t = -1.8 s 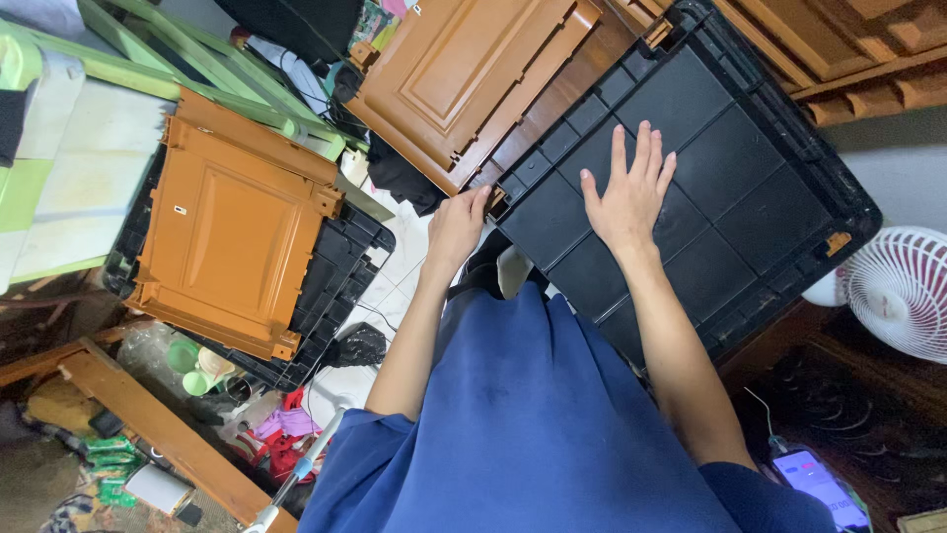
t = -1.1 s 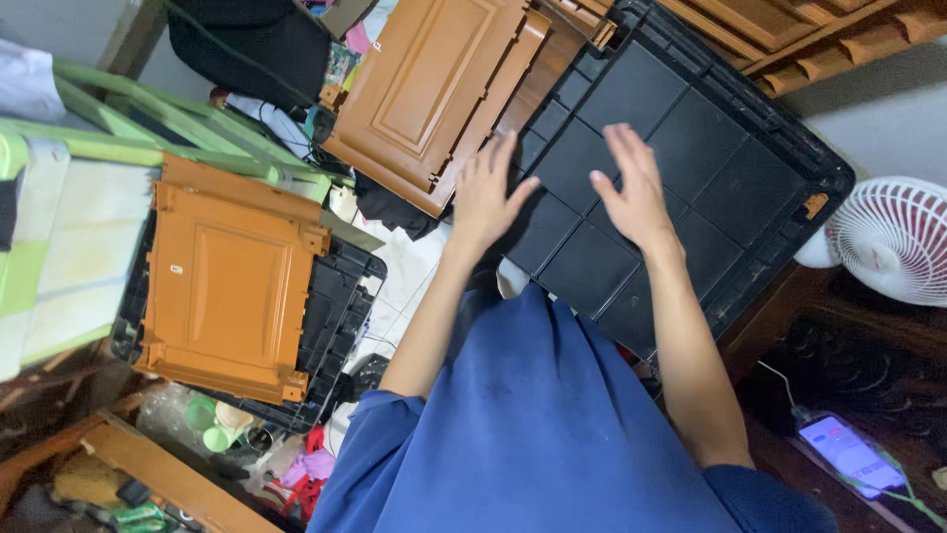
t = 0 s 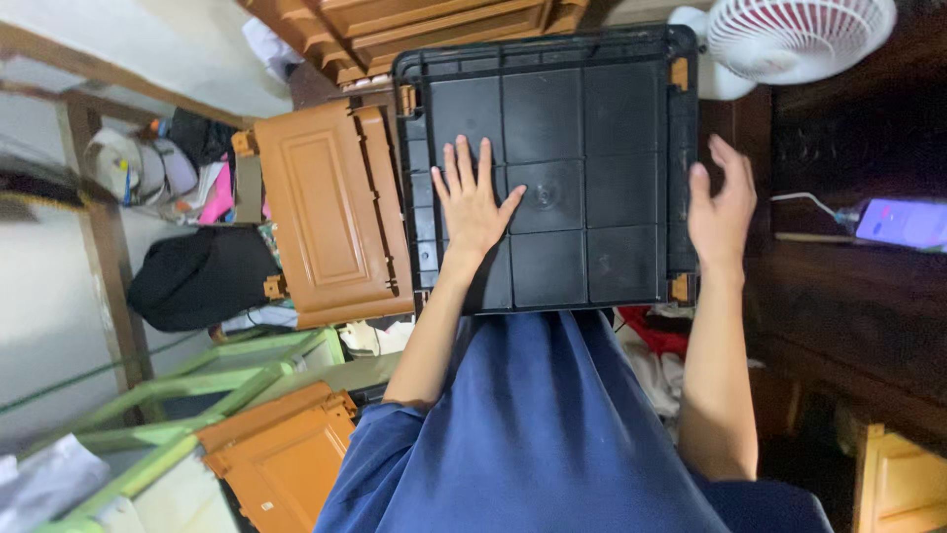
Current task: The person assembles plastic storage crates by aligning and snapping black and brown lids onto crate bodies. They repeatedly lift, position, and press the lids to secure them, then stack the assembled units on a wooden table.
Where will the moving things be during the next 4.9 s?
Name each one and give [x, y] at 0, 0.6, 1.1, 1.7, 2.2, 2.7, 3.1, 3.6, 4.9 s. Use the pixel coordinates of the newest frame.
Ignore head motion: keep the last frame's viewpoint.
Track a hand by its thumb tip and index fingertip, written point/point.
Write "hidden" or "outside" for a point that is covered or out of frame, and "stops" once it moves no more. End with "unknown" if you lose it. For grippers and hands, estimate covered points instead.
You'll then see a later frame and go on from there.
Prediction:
left hand: [522, 187]/[482, 139] [644, 296]/[651, 220] [659, 293]/[649, 208] [665, 283]/[645, 205] [621, 162]/[601, 122] [628, 127]/[594, 80] [653, 88]/[637, 31] [652, 90]/[633, 32] [514, 49]/[489, 42]
right hand: [695, 172]/[712, 142] [689, 270]/[683, 263] [683, 258]/[682, 226] [684, 235]/[678, 199] [670, 128]/[688, 81] [679, 86]/[692, 47] [663, 26]/[671, 22] [654, 30]/[655, 3] [602, 39]/[601, 22]

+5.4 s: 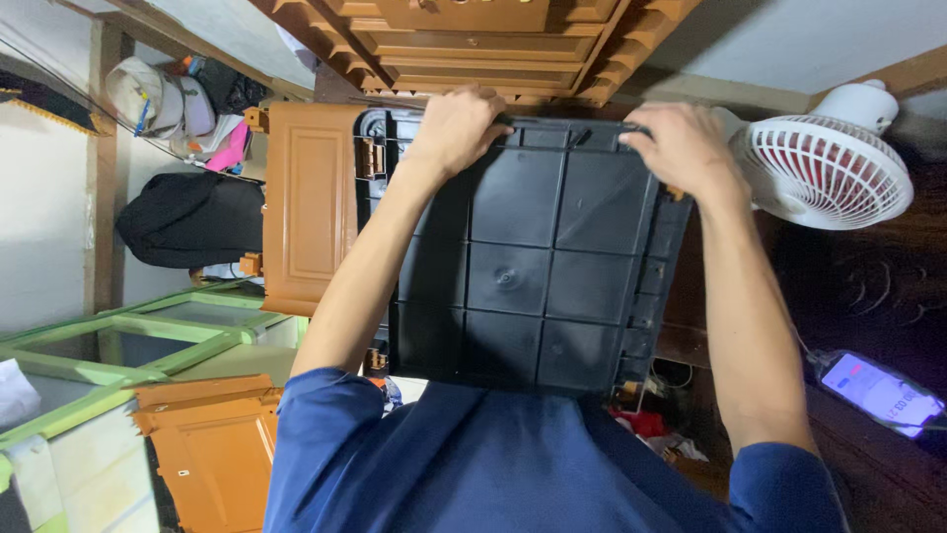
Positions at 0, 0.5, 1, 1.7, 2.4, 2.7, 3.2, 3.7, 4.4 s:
black plastic grid lid: [511, 259] [500, 280] [507, 333] [520, 412] [493, 457] [495, 465] [494, 456] [499, 457] [541, 450]
brown crate body with black base: hidden [505, 130] [509, 200] [531, 304] [509, 386] [512, 411] [519, 410] [529, 406] [554, 389]
left hand: [509, 132]/[498, 116] [471, 200]/[453, 188] [482, 282]/[484, 259] [488, 403]/[474, 398] [445, 467]/[442, 483] [449, 477]/[441, 490] [484, 506]/[485, 496] [496, 483]/[506, 483] [509, 397]/[503, 390]
right hand: [619, 142]/[625, 134] [649, 207]/[651, 183] [670, 304]/[659, 274] [676, 405]/[661, 393] outside/[589, 500] outside/[526, 502] outside/[518, 495] [544, 514]/[524, 484] [599, 414]/[587, 390]

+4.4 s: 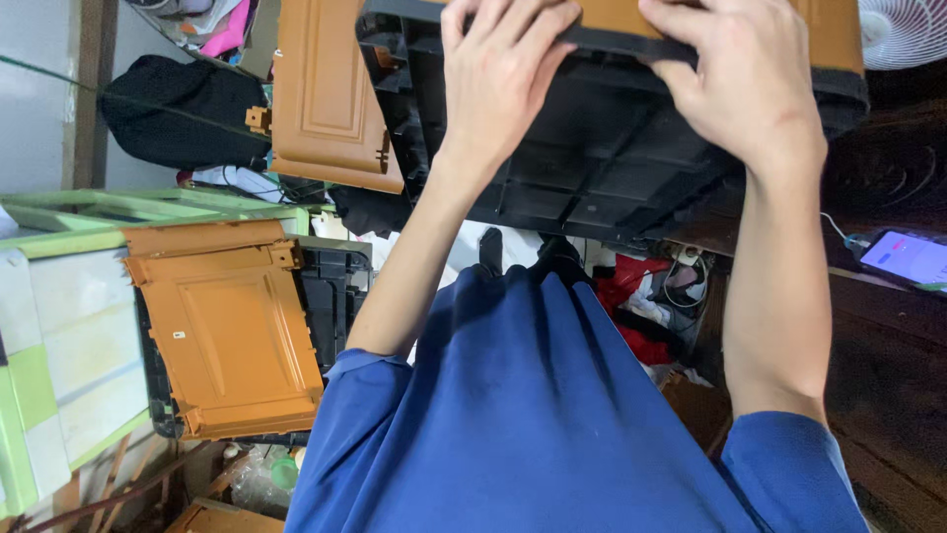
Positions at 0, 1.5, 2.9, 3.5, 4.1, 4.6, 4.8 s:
black plastic grid lid: [592, 141] [584, 68] [601, 50] [578, 87] [607, 75] [624, 135] [602, 143]
brown crate body with black base: [621, 15] outside outside outside [593, 7] stops
left hand: [571, 38]/[572, 3] outside outside outside outside [491, 15]/outside [391, 131]/[346, 102]
right hand: [659, 66]/[654, 18] outside outside outside [875, 55]/[843, 69] [777, 150]/[775, 127] [777, 162]/[776, 139]

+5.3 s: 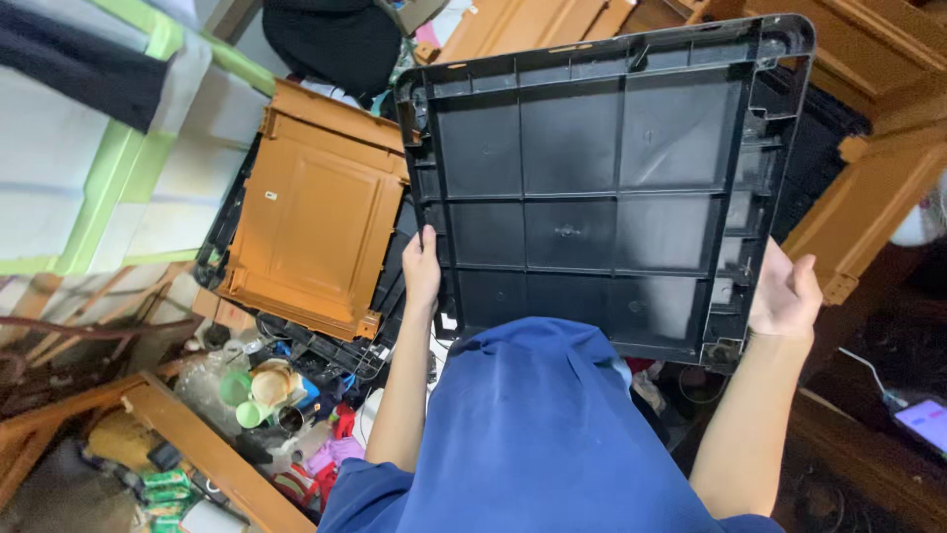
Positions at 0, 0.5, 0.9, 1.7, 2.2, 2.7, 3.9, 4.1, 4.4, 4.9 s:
black plastic grid lid: [584, 200] [514, 133] [499, 70] [529, 67] [546, 78] [585, 48] stops
brown crate body with black base: [858, 155] [858, 155] [858, 155] [858, 155] [858, 155] [858, 155] [847, 133] [871, 135] [895, 124] [895, 128]
left hand: [427, 227]/[442, 237] [405, 221]/[422, 216] [434, 181]/[449, 176] [461, 153]/[478, 157] [485, 140]/[493, 157] [548, 137]/[544, 150] [688, 89]/[690, 85] [672, 112]/[671, 106] [653, 139]/[655, 119] [637, 159]/[637, 138]
right hand: [810, 258]/[741, 225] [765, 168]/[725, 138] [647, 103]/[651, 76] [610, 130]/[625, 95] [616, 135]/[632, 96] [649, 192]/[677, 167] [890, 235]/[884, 236] [893, 263]/[887, 262] [915, 279]/[914, 270] [882, 283]/[891, 278]

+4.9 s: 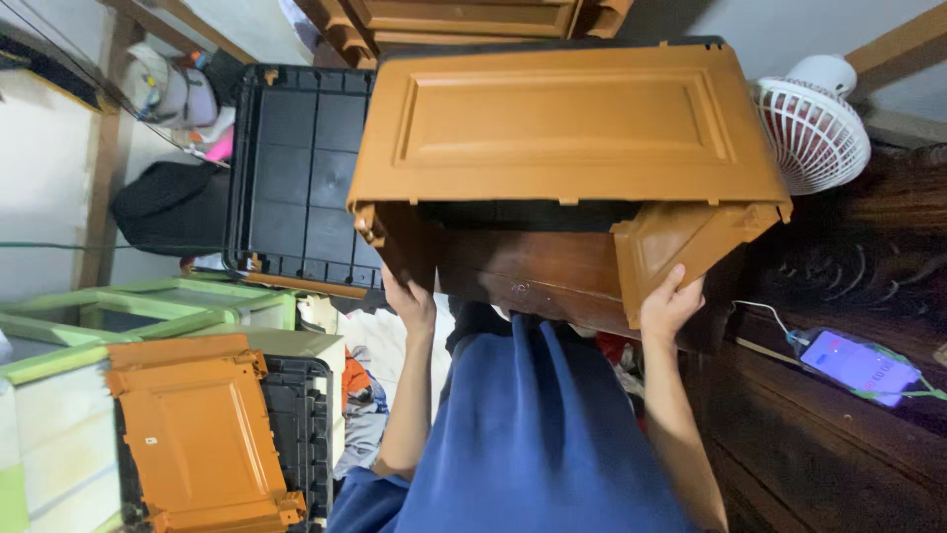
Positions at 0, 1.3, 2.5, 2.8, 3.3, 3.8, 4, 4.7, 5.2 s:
brown crate body with black base: [570, 155] [557, 246] [534, 250] [525, 251] [527, 255] [538, 264] [531, 262] stops
left hand: [402, 268]/[391, 251] [488, 274]/[468, 221] [652, 194]/[663, 165] [646, 212]/[653, 175] [640, 236]/[661, 179] [645, 233]/[676, 184] [650, 221]/[672, 182] [651, 255]/[665, 189] [651, 263]/[669, 189]
right hand: [678, 263]/[687, 251] [651, 288]/[665, 280] [651, 261]/[710, 253] [643, 280]/[700, 275] [658, 278]/[702, 268] [587, 392]/[678, 359] [582, 384]/[664, 360] [647, 355]/[681, 336] [634, 350]/[672, 330]

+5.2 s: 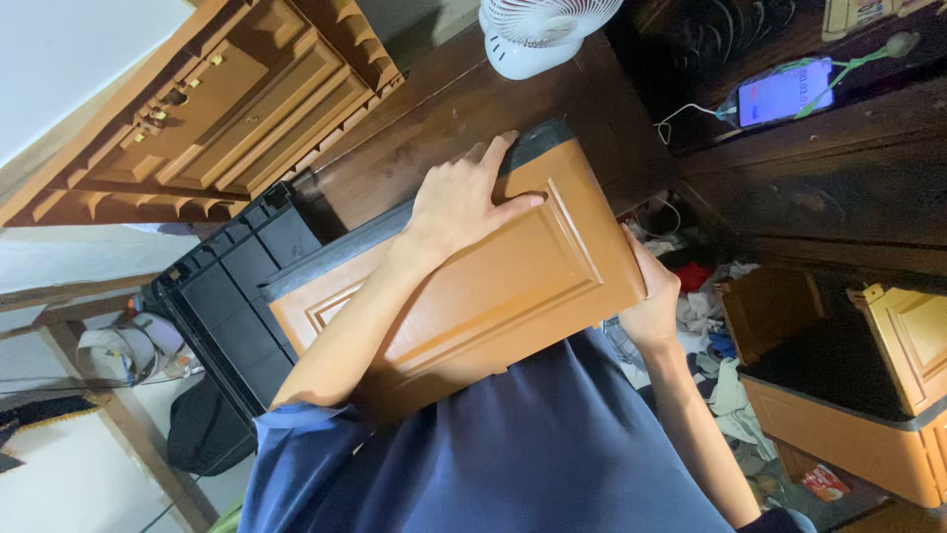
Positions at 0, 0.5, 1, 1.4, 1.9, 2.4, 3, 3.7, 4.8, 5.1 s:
brown crate body with black base: [459, 278] [469, 264] [528, 246] [525, 232] [516, 265] [521, 293] [447, 307] [426, 316] [423, 302] [423, 298]
left hand: [541, 201]/[505, 133] [505, 191]/[471, 100] [401, 247]/[367, 163] [370, 281]/[342, 225] [372, 310]/[321, 232] [365, 324]/[332, 258] [369, 409]/[311, 362] [372, 419]/[315, 378] [367, 422]/[312, 376] [417, 453]/[341, 384]
right hand: [609, 266]/[621, 224] [633, 262]/[648, 223] [499, 359]/[516, 317] [476, 362]/[466, 325] [457, 383]/[429, 349] [447, 400]/[455, 354] [419, 417]/[418, 364] [429, 406]/[412, 368] [448, 397]/[403, 378] [434, 400]/[395, 381]

